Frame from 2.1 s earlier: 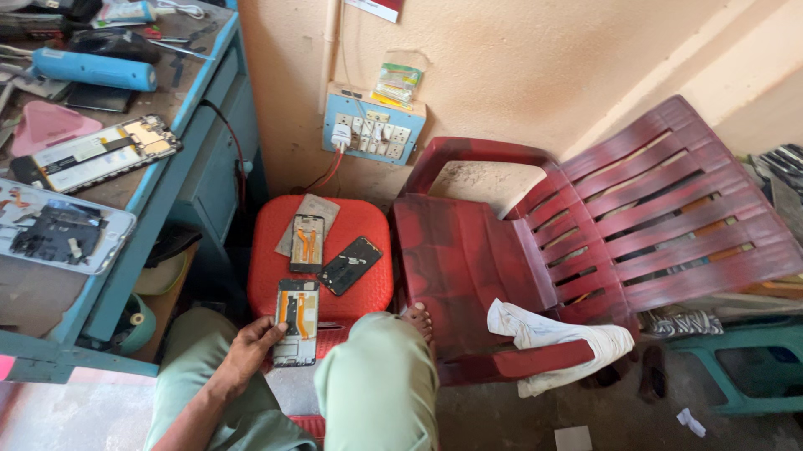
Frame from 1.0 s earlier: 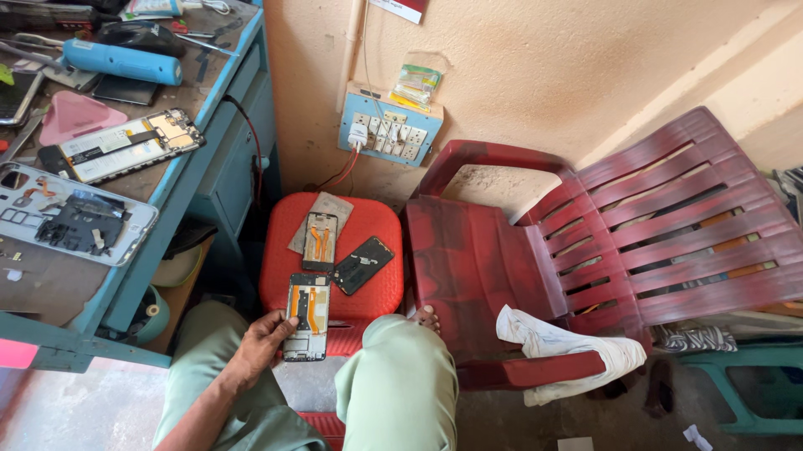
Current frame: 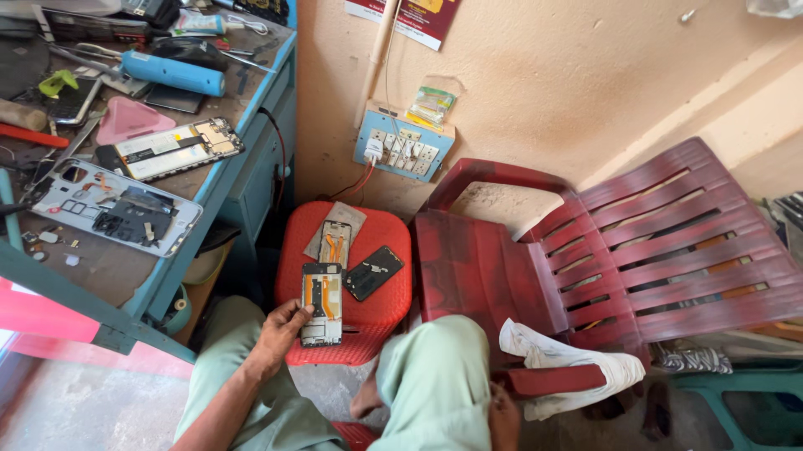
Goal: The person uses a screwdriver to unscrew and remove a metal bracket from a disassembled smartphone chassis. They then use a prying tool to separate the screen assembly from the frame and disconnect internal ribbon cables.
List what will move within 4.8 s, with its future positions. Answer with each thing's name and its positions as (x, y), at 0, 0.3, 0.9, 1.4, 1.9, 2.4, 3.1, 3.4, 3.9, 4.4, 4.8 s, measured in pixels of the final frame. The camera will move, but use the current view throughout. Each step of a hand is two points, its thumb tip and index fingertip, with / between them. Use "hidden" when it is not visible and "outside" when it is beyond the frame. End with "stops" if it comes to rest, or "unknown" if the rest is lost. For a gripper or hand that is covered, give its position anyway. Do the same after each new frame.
smartphone chassis with orange ribbon cables: (321, 304) (324, 303) (329, 302) (357, 274) (353, 270) (350, 270) (352, 270) (350, 269) (350, 267) (344, 262) (336, 258)
small silver fine-tipped tool: hidden (526, 372) (455, 335) (429, 302) (450, 336) (422, 283) (407, 265) (415, 274) (407, 264) stops
left hand: (310, 307)/(315, 317) (313, 308)/(314, 318) (318, 304)/(322, 315) (346, 275)/(352, 279) (346, 266)/(351, 260) (344, 266)/(345, 253) (346, 264)/(345, 251) (344, 263)/(344, 252) (344, 261)/(345, 250) (338, 257)/(338, 245) (329, 253)/(328, 240)
right hand: (482, 385)/(482, 377) (506, 362)/(506, 353) (438, 333)/(443, 319) (422, 307)/(426, 302) (440, 335)/(450, 328) (415, 280)/(422, 274) (402, 265)/(404, 262) (409, 274)/(412, 269) (402, 264)/(405, 259) stops

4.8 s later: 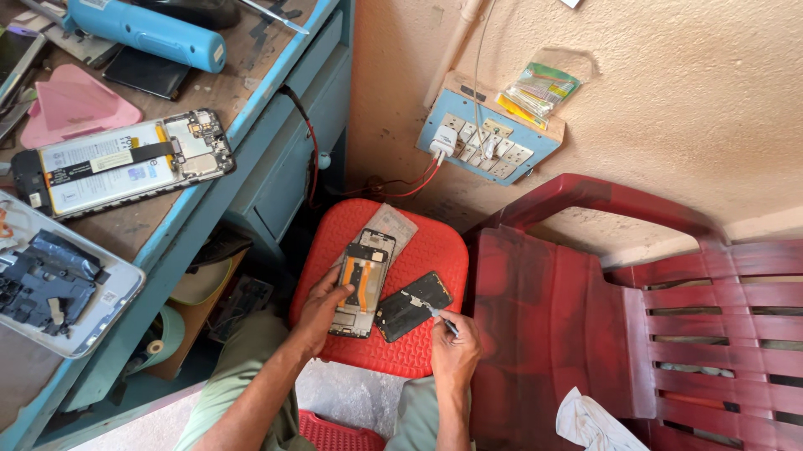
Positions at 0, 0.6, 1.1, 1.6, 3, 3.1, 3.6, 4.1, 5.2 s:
smartphone chassis with orange ribbon cables: (359, 292) (369, 297) (370, 299) (378, 308) (384, 325) stops
small silver fine-tipped tool: (444, 321) (445, 319) (441, 316) (438, 322) (421, 341) (421, 341) (421, 342) (421, 341) (418, 318)
left hand: (350, 287)/(353, 263) (360, 292)/(363, 269) (363, 294)/(362, 271) (374, 303)/(376, 267) (386, 317)/(393, 316) (385, 318)/(394, 318) (385, 316)/(394, 318) (383, 317)/(393, 317) (378, 320)/(393, 308)
right hand: (439, 319)/(442, 313) (440, 315)/(444, 308) (437, 313)/(442, 306) (448, 320)/(443, 314) (421, 338)/(419, 331) (420, 338)/(420, 331) (419, 338)/(419, 330) (418, 338)/(419, 330) (413, 315)/(418, 308)

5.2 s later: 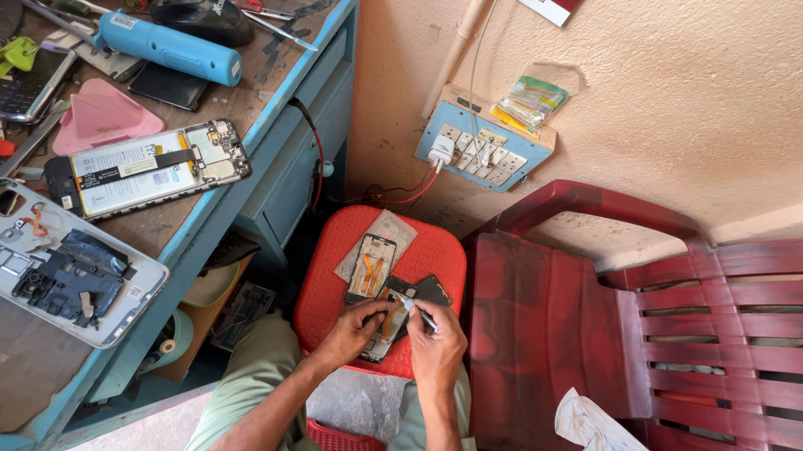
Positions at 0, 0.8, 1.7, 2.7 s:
smartphone chassis with orange ribbon cables: (388, 321) (388, 323) (373, 330) (340, 398)
small silver fine-tipped tool: (419, 312) (420, 308) (438, 326) (377, 402)
left hand: (381, 317)/(395, 305) (383, 316)/(395, 307) (371, 321)/(375, 288) (335, 377)/(366, 373)
right hand: (414, 309)/(418, 302) (414, 302)/(418, 293) (438, 322)/(439, 314) (367, 396)/(370, 385)

